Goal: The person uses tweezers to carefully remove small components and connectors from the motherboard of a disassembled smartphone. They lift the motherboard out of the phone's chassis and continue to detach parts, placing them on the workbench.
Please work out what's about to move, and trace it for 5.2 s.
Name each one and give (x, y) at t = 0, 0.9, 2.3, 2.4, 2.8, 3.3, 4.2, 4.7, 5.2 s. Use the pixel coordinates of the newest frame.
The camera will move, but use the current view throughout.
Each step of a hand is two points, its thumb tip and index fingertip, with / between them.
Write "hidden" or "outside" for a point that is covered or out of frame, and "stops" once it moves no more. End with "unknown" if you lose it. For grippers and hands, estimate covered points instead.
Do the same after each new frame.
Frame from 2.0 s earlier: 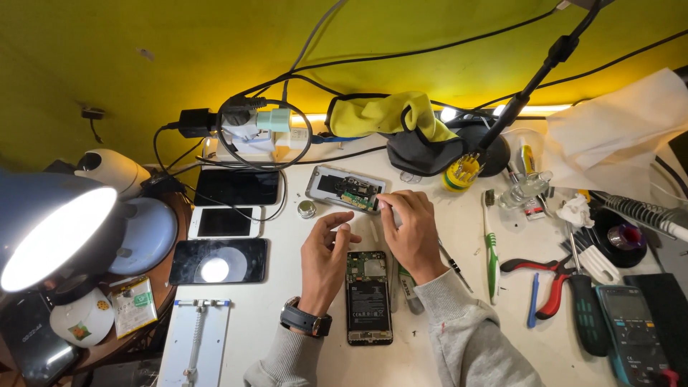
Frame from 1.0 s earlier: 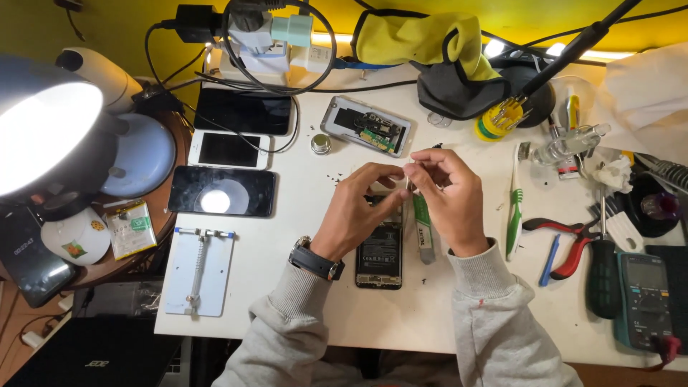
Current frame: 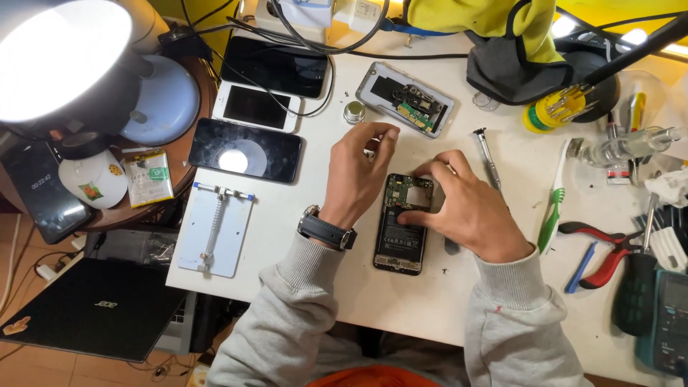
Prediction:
opened smartphone with green motherboard: (403, 224) (449, 178) (433, 185) (435, 185) (435, 184) (438, 187) (436, 187) (441, 191) (442, 191)
metal tweezers: (503, 184) (507, 211) (558, 168) (565, 166) (547, 162) (557, 174) (554, 181) (567, 164) (555, 156)
left hand: (391, 131)/(396, 130) (444, 173)/(461, 156) (428, 174)/(442, 166) (430, 173)/(446, 167) (428, 171)/(438, 168) (430, 174)/(440, 171) (427, 173)/(437, 170) (436, 181)/(443, 177) (435, 181)/(441, 178)
right hand: (388, 219)/(417, 176) (496, 136)/(494, 140) (532, 150)/(519, 138) (525, 150)/(523, 140) (483, 157)/(532, 154) (498, 161)/(530, 163) (492, 163)/(524, 165) (500, 166)/(532, 160) (500, 168)/(508, 158)

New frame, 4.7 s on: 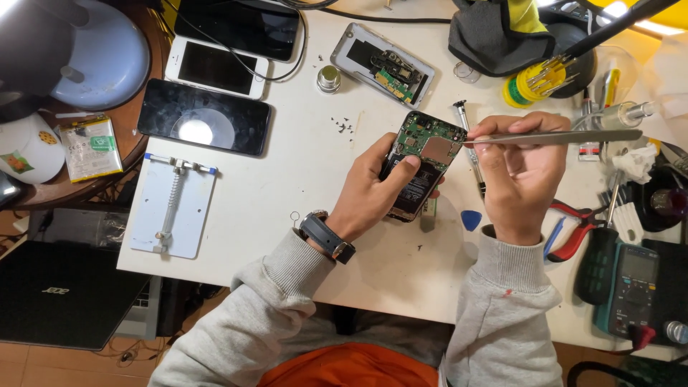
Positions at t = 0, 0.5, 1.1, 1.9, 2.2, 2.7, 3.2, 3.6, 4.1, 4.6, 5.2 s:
opened smartphone with green motherboard: (421, 167) (422, 167) (422, 167) (402, 151) (395, 144) (396, 146) (402, 149) (402, 151) (398, 147) (400, 148) (403, 149)
metal tweezers: (553, 138) (538, 130) (542, 139) (511, 166) (493, 162) (479, 170) (477, 172) (485, 188) (478, 180) (473, 182) (473, 185)
left hand: (417, 155)/(424, 151) (416, 155)/(422, 152) (418, 159)/(426, 156) (394, 135)/(400, 140) (387, 131)/(394, 127) (386, 130)/(397, 120) (387, 138)/(395, 122) (403, 135)/(401, 126) (402, 140)/(396, 133) (402, 142)/(396, 134) (400, 147)/(400, 136)
right hand: (483, 140)/(517, 133) (483, 143)/(491, 132) (482, 140)/(492, 137) (455, 149)/(457, 144) (436, 145)/(467, 141) (427, 140)/(448, 146) (426, 142)/(447, 148) (440, 152)/(454, 154) (430, 146)/(445, 152) stops

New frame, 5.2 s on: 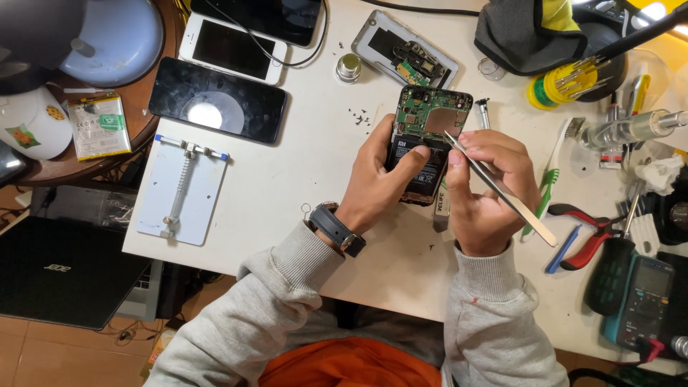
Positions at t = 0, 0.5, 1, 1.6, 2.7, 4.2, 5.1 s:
opened smartphone with green motherboard: (425, 145) (429, 148) (428, 145) (424, 144) (417, 137) (415, 137) (403, 127)
metal tweezers: (499, 187) (491, 191) (489, 184) (471, 179) (456, 178) (471, 157) (458, 146)
left hand: (422, 143)/(421, 131) (435, 146)/(423, 140) (417, 144)/(420, 132) (408, 140)/(417, 126) (405, 127)/(413, 100) (401, 124)/(414, 99) (392, 106)/(396, 91)
right hand: (455, 145)/(469, 152) (462, 159)/(460, 153) (461, 149)/(456, 146) (443, 145)/(445, 141) (432, 144)/(433, 125) (438, 142)/(450, 134) (449, 137)/(453, 129)

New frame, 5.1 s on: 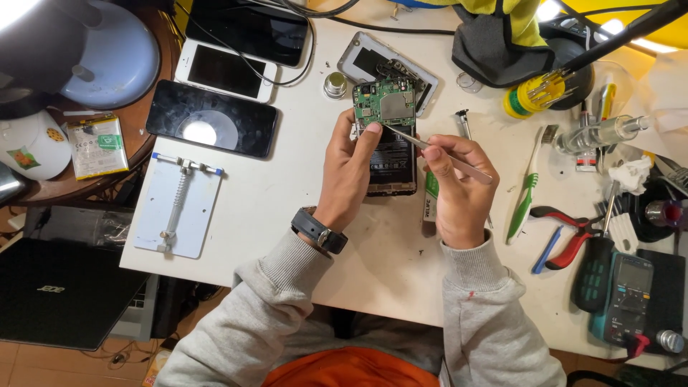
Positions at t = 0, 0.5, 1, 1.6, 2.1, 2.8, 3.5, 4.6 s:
opened smartphone with green motherboard: (387, 138) (391, 136) (388, 138) (390, 138) (387, 143) (412, 187) stops
metal tweezers: (440, 154) (438, 147) (437, 156) (434, 145) (466, 157) (499, 149) (490, 149) (485, 144)
left hand: (375, 119)/(379, 105) (380, 122)/(385, 101) (378, 121)/(382, 101) (383, 128)/(387, 109) (390, 129)/(385, 108) (414, 172)/(418, 168) (414, 174)/(424, 157) (412, 172)/(422, 155)
right hand: (430, 145)/(435, 139) (442, 139)/(433, 133) (431, 147)/(429, 137) (442, 136)/(428, 131) (474, 136)/(450, 144) (457, 148)/(485, 136) (447, 150)/(472, 144) (444, 148)/(467, 141)

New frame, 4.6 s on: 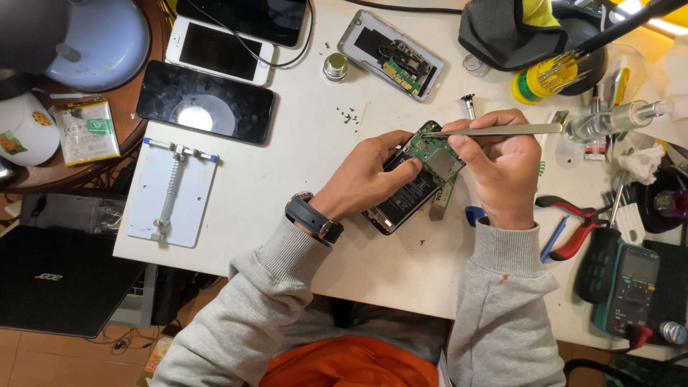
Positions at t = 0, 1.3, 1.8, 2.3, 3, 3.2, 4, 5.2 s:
opened smartphone with green motherboard: (414, 177) (416, 178) (415, 184) (413, 193) (412, 196) stops
metal tweezers: (493, 131) (498, 130) (498, 134) (510, 138) (505, 142) stops
left hand: (416, 160)/(426, 143) (423, 151)/(428, 154) (424, 149)/(412, 181) (427, 170)/(414, 188) (423, 174)/(411, 191) stops
right hand: (450, 135)/(474, 127) (460, 137)/(483, 127) (459, 140)/(482, 127) (470, 144)/(481, 137) (465, 150)/(477, 142) (464, 151)/(478, 143) (470, 149)/(465, 141) (471, 135)/(458, 136)

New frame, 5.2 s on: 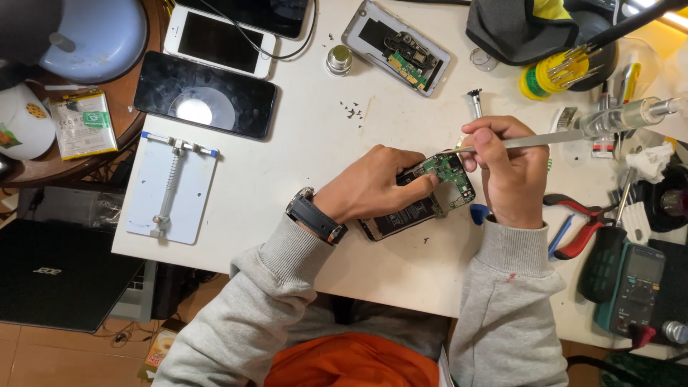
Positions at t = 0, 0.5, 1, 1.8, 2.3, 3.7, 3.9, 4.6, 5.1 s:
opened smartphone with green motherboard: (415, 197) (415, 196) (416, 195) (417, 194) (420, 193) (422, 177) stops
metal tweezers: (512, 143) (512, 146) (507, 142) (503, 143) (535, 141) (559, 125) (545, 117) (547, 109) (543, 108)
left hand: (434, 173)/(414, 193) (434, 174)/(415, 191) (431, 172)/(415, 189) (429, 156)/(430, 179) (421, 146)/(411, 186) (414, 131)/(419, 143) (432, 168)/(435, 145) (421, 131)/(407, 163) (421, 130)/(401, 160)
right hand: (479, 132)/(465, 132) (476, 133)/(466, 131) (474, 130)/(462, 130) (475, 127)/(459, 128) (513, 120)/(496, 124) (529, 114)/(517, 92) (492, 117)/(535, 98) (495, 129)/(550, 82) (487, 135)/(534, 90)

